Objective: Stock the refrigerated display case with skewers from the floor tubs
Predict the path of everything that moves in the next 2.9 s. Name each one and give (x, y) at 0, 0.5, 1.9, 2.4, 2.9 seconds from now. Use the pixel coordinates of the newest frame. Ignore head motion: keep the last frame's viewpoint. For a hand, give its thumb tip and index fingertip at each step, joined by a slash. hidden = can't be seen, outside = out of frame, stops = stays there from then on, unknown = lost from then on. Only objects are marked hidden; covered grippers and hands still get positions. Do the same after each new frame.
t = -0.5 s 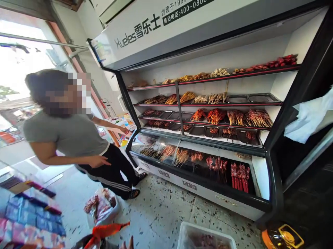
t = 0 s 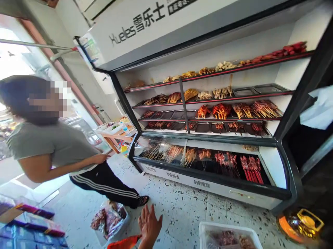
clear bag of red meat skewers: (227, 241) (227, 241) (233, 246) stops
bunch of red meat skewers: hidden hidden (213, 243) (214, 244) outside
left hand: (159, 216)/(153, 205) (201, 243)/(198, 225) (210, 225)/(210, 224) stops

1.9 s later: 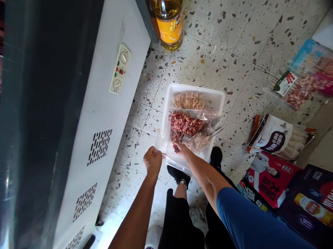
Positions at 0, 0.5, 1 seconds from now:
bunch of red meat skewers: (177, 140) (177, 140) (185, 149)
right hand: (172, 141)/(176, 143) (176, 139)/(176, 143) (181, 142)/(183, 146)

